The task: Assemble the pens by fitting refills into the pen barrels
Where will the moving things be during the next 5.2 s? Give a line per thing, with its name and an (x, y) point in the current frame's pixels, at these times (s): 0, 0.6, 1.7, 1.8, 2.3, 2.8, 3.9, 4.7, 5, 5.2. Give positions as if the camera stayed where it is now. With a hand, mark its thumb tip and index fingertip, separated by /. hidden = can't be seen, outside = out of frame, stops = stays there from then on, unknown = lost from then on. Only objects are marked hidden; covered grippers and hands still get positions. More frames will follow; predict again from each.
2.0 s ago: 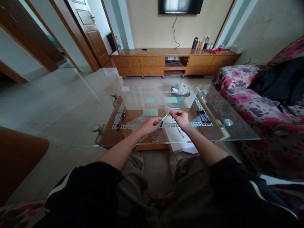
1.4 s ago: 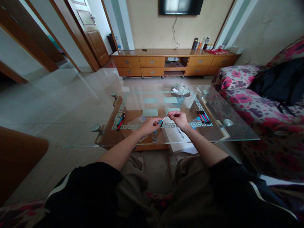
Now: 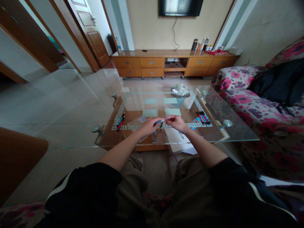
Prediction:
blue pen barrel: (158, 122) (153, 117) (149, 116) (150, 116) (154, 120) (156, 121) stops
thin white pen refill: (162, 120) (154, 114) (149, 111) (149, 111) (153, 112) (161, 118) (161, 120) (161, 120) hidden hidden
black pen grip section: (161, 125) (161, 125) (161, 124) (161, 124) (159, 122) (169, 117) (167, 117) (166, 119) (163, 121) (163, 122)
left hand: (160, 124)/(164, 121) (156, 119)/(156, 116) (152, 118)/(151, 114) (152, 118)/(151, 114) (156, 119)/(155, 116) (160, 123)/(161, 121) (161, 122)/(161, 124) (161, 123)/(162, 123) (161, 125)/(162, 125) (161, 125)/(162, 126)
right hand: (165, 123)/(165, 120) (178, 118)/(177, 117) (159, 125)/(162, 122) (159, 125)/(162, 122) (160, 119)/(161, 119) (172, 116)/(172, 115) (170, 115)/(171, 115) (169, 117)/(170, 116) (166, 121)/(167, 119) (166, 122)/(166, 120)

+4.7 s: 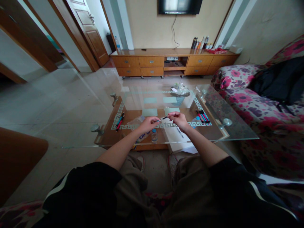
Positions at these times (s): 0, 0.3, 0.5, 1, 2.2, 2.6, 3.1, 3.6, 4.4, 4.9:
black pen grip section: (165, 118) (162, 120) (162, 121) (161, 122) (162, 122) (161, 123) (162, 123) (161, 123) (160, 121) (158, 117)
right hand: (168, 116)/(169, 115) (165, 120)/(166, 118) (165, 121)/(165, 119) (163, 123)/(164, 121) (164, 120)/(165, 125) (162, 123)/(164, 123) (163, 121)/(165, 126) (162, 121)/(164, 124) (177, 115)/(175, 113) (170, 120)/(167, 117)

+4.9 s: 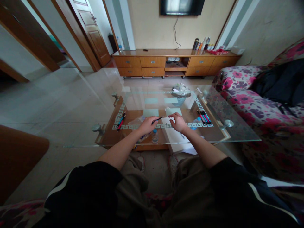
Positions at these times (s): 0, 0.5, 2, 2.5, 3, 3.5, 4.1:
right hand: (171, 120)/(168, 117) (174, 121)/(174, 116) (166, 121)/(165, 118) (165, 123)/(165, 120) (167, 119)/(166, 119) (168, 125)/(165, 123) (169, 120)/(167, 120)

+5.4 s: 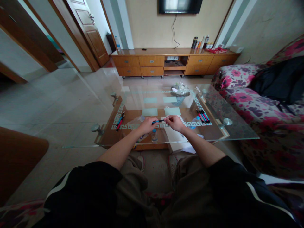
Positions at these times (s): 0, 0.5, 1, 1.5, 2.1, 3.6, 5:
blue pen barrel: (156, 122) (157, 121) (157, 121) (157, 122) (158, 120) (165, 116) hidden
left hand: (158, 123)/(159, 123) (158, 123)/(160, 123) (158, 123)/(160, 122) (159, 124)/(160, 123) (160, 122)/(161, 121) (162, 125)/(167, 119) (158, 124)/(160, 120)
right hand: (165, 119)/(166, 123) (164, 119)/(165, 122) (165, 118)/(166, 124) (164, 117)/(166, 125) (166, 116)/(166, 124) (165, 116)/(166, 117) (203, 119)/(202, 118)

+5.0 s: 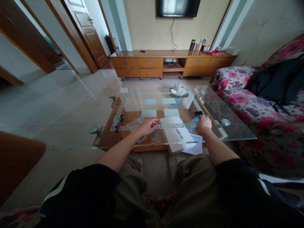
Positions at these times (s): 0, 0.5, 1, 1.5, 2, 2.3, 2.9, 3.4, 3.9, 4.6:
blue pen with black cap: (118, 121) (118, 121) (121, 118) (124, 116) (137, 112) (159, 121) (159, 122) stops
left hand: (157, 126)/(159, 121) (157, 125)/(159, 121) (129, 117)/(126, 113) (124, 122)/(121, 117) (135, 116)/(137, 111) (153, 124)/(161, 120) (153, 125)/(160, 122) (158, 126)/(160, 123) stops
right hand: (201, 120)/(201, 119) (203, 119)/(201, 118) (195, 117)/(196, 116) (191, 118)/(192, 117) (181, 116)/(182, 115) (166, 119)/(165, 118) (164, 124)/(165, 126) (165, 120)/(166, 128) (164, 121)/(165, 128) (163, 124)/(163, 124)

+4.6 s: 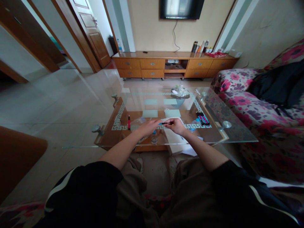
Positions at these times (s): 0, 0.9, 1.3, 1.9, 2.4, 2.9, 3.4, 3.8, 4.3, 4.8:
left hand: (158, 126)/(161, 124) (159, 126)/(160, 125) (160, 127)/(161, 125) (159, 126)/(160, 124) (159, 125)/(159, 125) (159, 125)/(158, 126) (156, 125)/(159, 125) (158, 126)/(159, 127) (160, 129)/(157, 134) (159, 127)/(159, 128)
right hand: (164, 125)/(164, 125) (163, 125)/(164, 126) (163, 128)/(165, 125) (163, 126)/(165, 124) (165, 121)/(166, 128) (165, 122)/(165, 127) (164, 124)/(165, 130) (165, 123)/(167, 130) (164, 128)/(166, 131) (165, 123)/(167, 128)

